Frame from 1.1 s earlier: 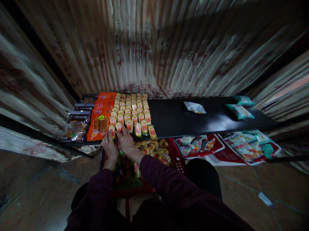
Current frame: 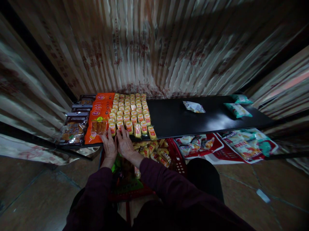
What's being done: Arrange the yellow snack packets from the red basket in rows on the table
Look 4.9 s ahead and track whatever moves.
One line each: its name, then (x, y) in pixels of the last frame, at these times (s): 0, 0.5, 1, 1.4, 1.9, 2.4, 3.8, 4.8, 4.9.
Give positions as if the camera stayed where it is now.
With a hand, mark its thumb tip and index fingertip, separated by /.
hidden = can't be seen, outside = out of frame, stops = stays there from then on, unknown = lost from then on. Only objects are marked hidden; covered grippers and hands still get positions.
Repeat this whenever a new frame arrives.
yellow snack packet: (152, 133) (152, 133) (152, 133) (152, 133) (155, 131) (153, 127) (152, 123) stops
left hand: (116, 135)/(111, 129) (115, 135)/(113, 129) (115, 136)/(112, 129) (122, 141)/(123, 133) (139, 140)/(138, 133) (137, 136)/(137, 130) stops
right hand: (118, 140)/(117, 130) (117, 138)/(117, 130) (119, 140)/(117, 130) (133, 143)/(129, 132) (146, 135)/(144, 126) (144, 133)/(142, 124) (151, 134)/(150, 125) (147, 128)/(149, 119) (147, 128)/(149, 119)

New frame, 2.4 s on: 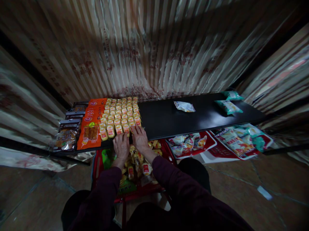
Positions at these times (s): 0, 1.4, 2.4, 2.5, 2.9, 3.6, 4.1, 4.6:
left hand: (127, 138)/(127, 133) (127, 138)/(128, 132) (127, 139)/(128, 133) (127, 139)/(127, 133) (126, 139)/(127, 133) (127, 139)/(126, 132) (127, 142)/(127, 134) (133, 158)/(135, 151)
right hand: (134, 135)/(132, 126) (141, 136)/(139, 127) (137, 130)/(139, 121) (137, 130)/(139, 121) (135, 131)/(138, 121) (134, 132)/(137, 122) (136, 134)/(139, 124) (139, 153)/(139, 142)

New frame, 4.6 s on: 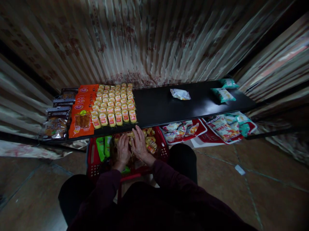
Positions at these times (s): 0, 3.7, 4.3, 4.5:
left hand: (128, 145)/(130, 138) (132, 152)/(131, 149) stops

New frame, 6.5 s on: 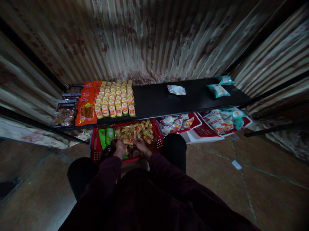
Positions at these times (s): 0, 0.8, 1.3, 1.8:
left hand: (122, 137)/(124, 136) (124, 135)/(128, 133) (129, 135)/(130, 134) (134, 140)/(133, 136)

